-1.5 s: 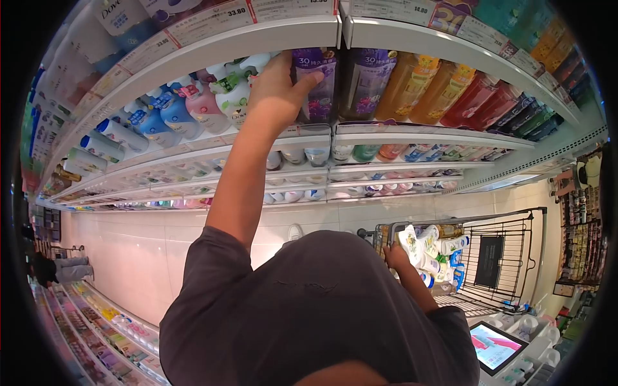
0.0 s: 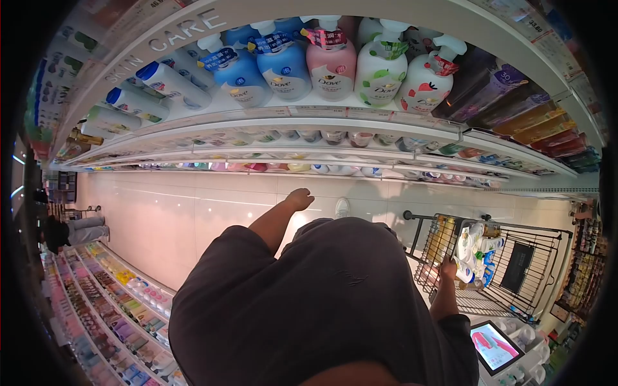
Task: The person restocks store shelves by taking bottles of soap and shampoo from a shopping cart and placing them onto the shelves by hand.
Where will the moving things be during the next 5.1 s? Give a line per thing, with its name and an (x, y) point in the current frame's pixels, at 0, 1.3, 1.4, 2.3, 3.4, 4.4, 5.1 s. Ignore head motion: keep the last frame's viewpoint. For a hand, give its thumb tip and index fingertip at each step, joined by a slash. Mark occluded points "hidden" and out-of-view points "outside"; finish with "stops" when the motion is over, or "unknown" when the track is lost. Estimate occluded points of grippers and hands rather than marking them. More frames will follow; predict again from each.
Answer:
wire shopping cart: (494, 265) (462, 287) (458, 289) (404, 287) (370, 278) (362, 278) (374, 279)
left hand: (314, 198)/(308, 196) (260, 250)/(258, 250) (254, 253)/(251, 253) (206, 224)/(207, 223) (210, 217)/(210, 220) (210, 221)/(212, 222) (210, 223)/(211, 221)
right hand: (447, 255)/(444, 261) (390, 268)/(403, 263) (385, 269)/(397, 265) (331, 265)/(337, 267) (294, 266)/(302, 264) (288, 268)/(298, 264) (315, 278)/(322, 277)

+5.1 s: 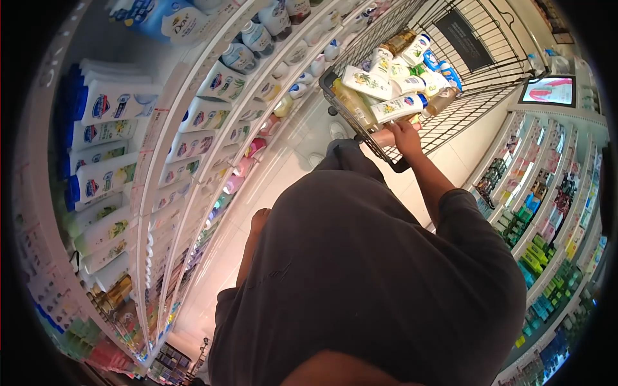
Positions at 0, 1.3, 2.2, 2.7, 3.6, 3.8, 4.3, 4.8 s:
wire shopping cart: (425, 75) (420, 90) stops
white blue-capped bottle with aloe label: (416, 49) (416, 49) (416, 49) (420, 42) (418, 51) (387, 51) (360, 64) (344, 72)
white blue-capped bottle with lemon label: (408, 85) (408, 85) (408, 85) (408, 85) (408, 85) (408, 85) (404, 86) (436, 60)
left hand: (273, 213)/(272, 213) (274, 172)/(270, 173) (282, 133)/(274, 136) (283, 145)/(276, 148) (385, 59)/(373, 54) (392, 43)/(382, 48) (369, 61)/(356, 67) (351, 70)/(341, 70)
right hand: (393, 126)/(396, 123) (419, 91)/(422, 102) (424, 76)/(429, 82) (404, 46)/(427, 54) (418, 65)/(416, 59) (405, 74)/(400, 67) (399, 72)/(420, 77) (444, 56)/(432, 53)

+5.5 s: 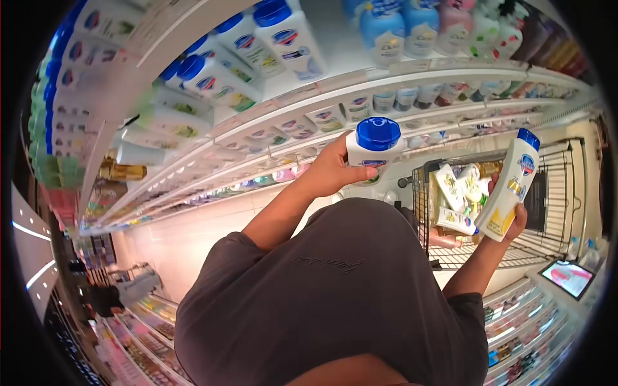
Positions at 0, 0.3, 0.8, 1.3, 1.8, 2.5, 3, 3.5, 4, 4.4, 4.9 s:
white blue-capped bottle with aloe label: (374, 148) (305, 131) (262, 127) (245, 119) (202, 118) (178, 112) (188, 104) (184, 108) (193, 103) (183, 101) (183, 101)
white blue-capped bottle with lemon label: (508, 185) (485, 164) (479, 156) (480, 156) (480, 159) (472, 156) (471, 158) (468, 155) (468, 157) (467, 157) (466, 162)
left hand: (375, 175)/(375, 140) (314, 152)/(307, 120) (268, 136)/(260, 115) (235, 123)/(238, 105) (196, 126)/(188, 105) (179, 115)/(163, 106) (184, 109)/(168, 101) (174, 106)/(141, 106) (181, 93)/(156, 84) (181, 83)/(158, 73) (201, 64)/(187, 52)
right hand: (520, 205)/(509, 167) (498, 179)/(482, 145) (496, 168)/(477, 137) (498, 167)/(478, 137) (496, 169)/(479, 140) (487, 164)/(471, 138) (487, 167)/(472, 140) (482, 165)/(466, 139) (482, 167)/(469, 142) (482, 167)/(469, 142) (482, 172)/(470, 147)

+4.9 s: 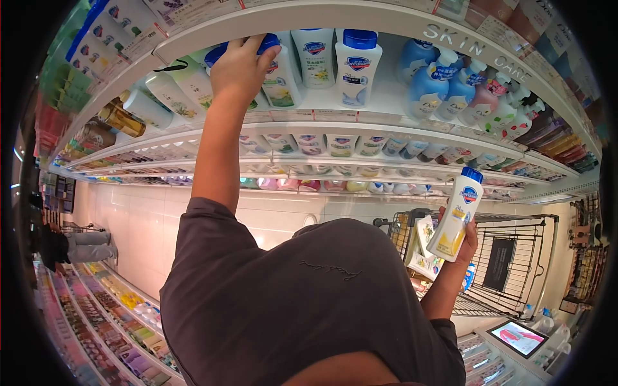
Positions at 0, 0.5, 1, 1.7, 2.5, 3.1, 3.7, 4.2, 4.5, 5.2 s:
white blue-capped bottle with lemon label: (456, 214) (447, 209) (409, 188) (418, 83) (403, 85) (399, 83) stops
white blue-capped bottle with flower label: (423, 265) (423, 265) (423, 265) (423, 265) (423, 265) (427, 268) (426, 267) (427, 269) (425, 267) (442, 209)
left hand: (276, 48)/(266, 30) (309, 78)/(292, 50) (424, 175)/(424, 137) (433, 92)/(440, 56) (420, 67)/(416, 42) (419, 60)/(414, 37) (421, 111)/(438, 98) (393, 185)/(400, 171) (396, 202)/(403, 190) (405, 208)/(416, 169)
right hand: (470, 224)/(463, 202) (460, 218)/(453, 195) (425, 209)/(414, 175) (456, 219)/(449, 198) (458, 244)/(454, 239) (429, 274)/(434, 276) (425, 260)/(419, 268) (425, 263)/(423, 266) (421, 263)/(421, 267) (431, 228)/(441, 212)

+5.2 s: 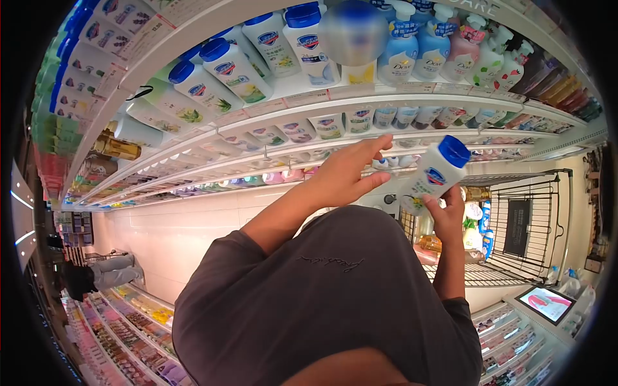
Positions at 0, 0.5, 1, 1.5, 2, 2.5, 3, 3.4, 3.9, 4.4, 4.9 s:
white blue-capped bottle with flower label: (435, 176) (337, 146) (255, 69) (269, 60) (271, 57) (275, 61) stops
left hand: (386, 180)/(390, 135) (322, 153)/(319, 98) (245, 78)/(226, 39) (256, 55)/(244, 26) (254, 41)/(249, 21) (248, 39)/(247, 28) (251, 37)/(246, 19) (303, 19)/(290, 6) (301, 17)/(294, 4) (353, 24)/outside (353, 29)/outside
right hand: (426, 197)/(436, 179) (349, 178)/(349, 144) (363, 151)/(364, 120) (394, 173)/(397, 155) (407, 182)/(411, 169) (411, 199)/(419, 192) (408, 209)/(418, 203) stops

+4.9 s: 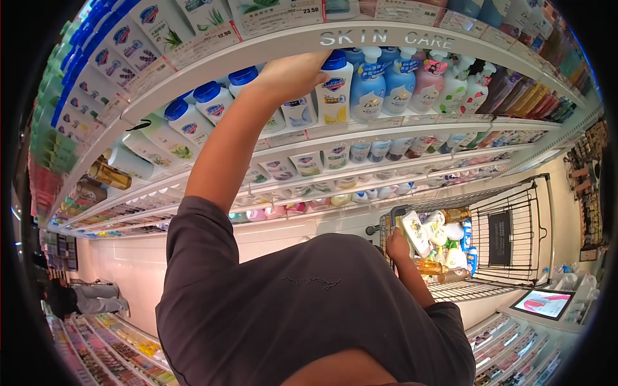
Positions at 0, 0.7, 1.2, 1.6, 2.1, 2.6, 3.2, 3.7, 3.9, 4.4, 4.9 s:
wire shopping cart: (468, 243) (468, 243) (468, 243) (468, 243) (468, 243) (468, 243) (461, 239) (451, 241) (451, 241) (444, 240) (434, 247)
left hand: (327, 76)/(334, 46) (270, 82)/(263, 60) (245, 79)/(236, 68) (247, 77)/(239, 63) (247, 77)/(237, 64) (242, 80)/(233, 70) (252, 187)/(253, 181) (257, 249)/(255, 247) (249, 256)/(247, 257) (240, 240)/(241, 243) (242, 240)/(242, 243)
right hand: (391, 235)/(395, 233) (390, 236)/(395, 231) (391, 236)/(396, 232) (391, 236)/(395, 232) (390, 235)/(395, 230) (390, 235)/(396, 231) (388, 236)/(396, 233) (384, 248)/(398, 244) (385, 254)/(398, 252) (382, 253)/(393, 253) (368, 260)/(376, 260)

